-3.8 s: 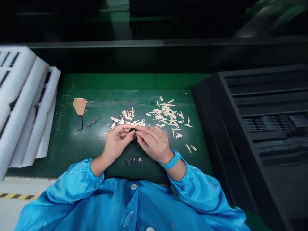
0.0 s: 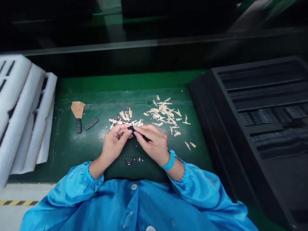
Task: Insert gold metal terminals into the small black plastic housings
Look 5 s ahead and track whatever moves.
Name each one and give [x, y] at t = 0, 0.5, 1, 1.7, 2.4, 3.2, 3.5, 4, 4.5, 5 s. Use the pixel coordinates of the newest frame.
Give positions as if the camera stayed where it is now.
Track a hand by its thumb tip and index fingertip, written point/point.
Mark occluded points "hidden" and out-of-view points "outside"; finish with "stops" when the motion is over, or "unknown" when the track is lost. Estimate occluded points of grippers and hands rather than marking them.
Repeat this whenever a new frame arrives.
left hand: [132, 131]/[130, 127] [132, 133]/[128, 124] [129, 128]/[126, 125] [134, 136]/[136, 137] [133, 136]/[135, 137] [134, 135]/[135, 134] [133, 135]/[135, 133] [136, 134]/[137, 129] [137, 135]/[139, 133] [133, 138]/[137, 135]
right hand: [138, 132]/[131, 128] [136, 134]/[129, 129] [135, 135]/[134, 135] [134, 131]/[128, 127] [135, 132]/[129, 128] [135, 130]/[131, 127] [135, 130]/[132, 127] [147, 126]/[141, 123] [135, 131]/[134, 129] [135, 135]/[134, 131]

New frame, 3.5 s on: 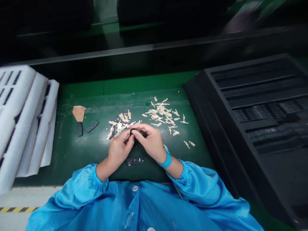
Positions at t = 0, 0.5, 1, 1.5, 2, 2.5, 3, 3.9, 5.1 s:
small black plastic housing: [132, 133] [134, 131] [135, 132] [134, 135] [131, 158] [135, 161] stops
left hand: [133, 136]/[135, 134] [135, 134]/[136, 130] [136, 136]/[138, 133] [133, 139]/[137, 136] [119, 152]/[119, 150] [123, 132]/[122, 136] [126, 129]/[127, 132] [120, 125]/[117, 112] [130, 133]/[133, 133]
right hand: [134, 131]/[131, 128] [145, 126]/[140, 124] [134, 132]/[133, 130] [135, 136]/[134, 132] [134, 165]/[134, 164] [129, 133]/[132, 135] [133, 129]/[131, 127] [138, 125]/[131, 125] [137, 128]/[134, 131]

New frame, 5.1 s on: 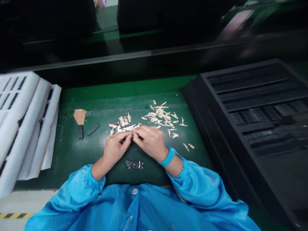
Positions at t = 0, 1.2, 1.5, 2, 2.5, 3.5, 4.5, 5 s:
small gold and black terminal strip: [132, 133] [133, 133] [126, 127] [131, 128] [132, 132] stops
left hand: [130, 136]/[133, 135] [130, 135]/[132, 135] [125, 129]/[126, 127] [131, 134]/[127, 134] [133, 135]/[132, 134] [128, 136]/[132, 134] [130, 137]/[134, 134] [129, 133]/[130, 132]
right hand: [136, 131]/[133, 133] [137, 131]/[134, 135] [148, 121]/[150, 127] [132, 132]/[130, 135] [135, 132]/[136, 138] [134, 134]/[130, 133] [137, 132]/[132, 134] [133, 133]/[129, 132]

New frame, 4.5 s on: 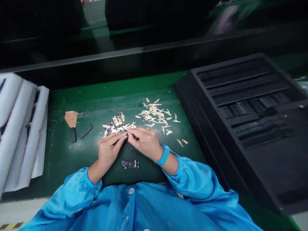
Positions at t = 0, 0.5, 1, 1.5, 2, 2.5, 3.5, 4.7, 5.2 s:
small gold and black terminal strip: [127, 132] [125, 132] [127, 133] [124, 132] [125, 132] [127, 134] [124, 130] [127, 136] [131, 126]
left hand: [124, 138]/[128, 135] [123, 133]/[123, 132] [125, 136]/[127, 134] [123, 133]/[123, 132] [124, 135]/[125, 134] [124, 137]/[128, 136] [121, 132]/[122, 131] [123, 145]/[128, 145] [94, 133]/[93, 127]
right hand: [131, 132]/[126, 135] [127, 133]/[123, 132] [132, 132]/[127, 137] [127, 134]/[124, 134] [128, 134]/[124, 134] [132, 134]/[126, 137] [144, 121]/[141, 124] [124, 138]/[130, 143] [130, 130]/[132, 133]

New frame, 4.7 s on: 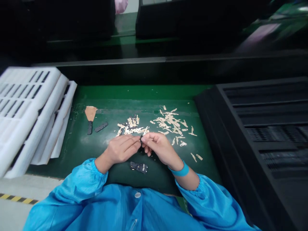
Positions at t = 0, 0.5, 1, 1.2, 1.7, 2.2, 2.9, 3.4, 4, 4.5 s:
small black plastic housing: [101, 127] [101, 123] [120, 122] [139, 128] [141, 131] [141, 131] [143, 131] [143, 131] [140, 132] [140, 133]
small gold and black terminal strip: [141, 137] [146, 128] [147, 129] [144, 131] [146, 128] [146, 128] [146, 129] stops
left hand: [136, 145]/[141, 146] [110, 128]/[110, 123] [123, 128]/[118, 120] [143, 132]/[139, 129] [143, 136]/[142, 129] [143, 137]/[142, 129] [142, 139]/[143, 130] [144, 139]/[143, 132] [143, 135]/[140, 133] [144, 134]/[140, 134]
right hand: [140, 138]/[143, 144] [146, 132]/[146, 135] [146, 131]/[147, 134] [146, 131]/[147, 134] [145, 131]/[145, 133] [145, 131]/[145, 133] [145, 132]/[146, 135] [146, 134]/[147, 135] [145, 135]/[142, 134] [149, 132]/[146, 127]

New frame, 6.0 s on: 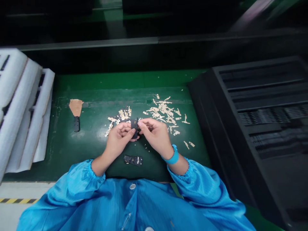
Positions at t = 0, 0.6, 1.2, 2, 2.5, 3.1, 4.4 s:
small gold and black terminal strip: [138, 121] [136, 123] [138, 121] [138, 121] [138, 121] hidden [130, 131]
right hand: [138, 123]/[136, 124] [137, 127]/[136, 129] [140, 123]/[139, 126] [139, 124]/[139, 127] [139, 123]/[139, 127] [135, 125]/[136, 124] [137, 132]/[132, 132]

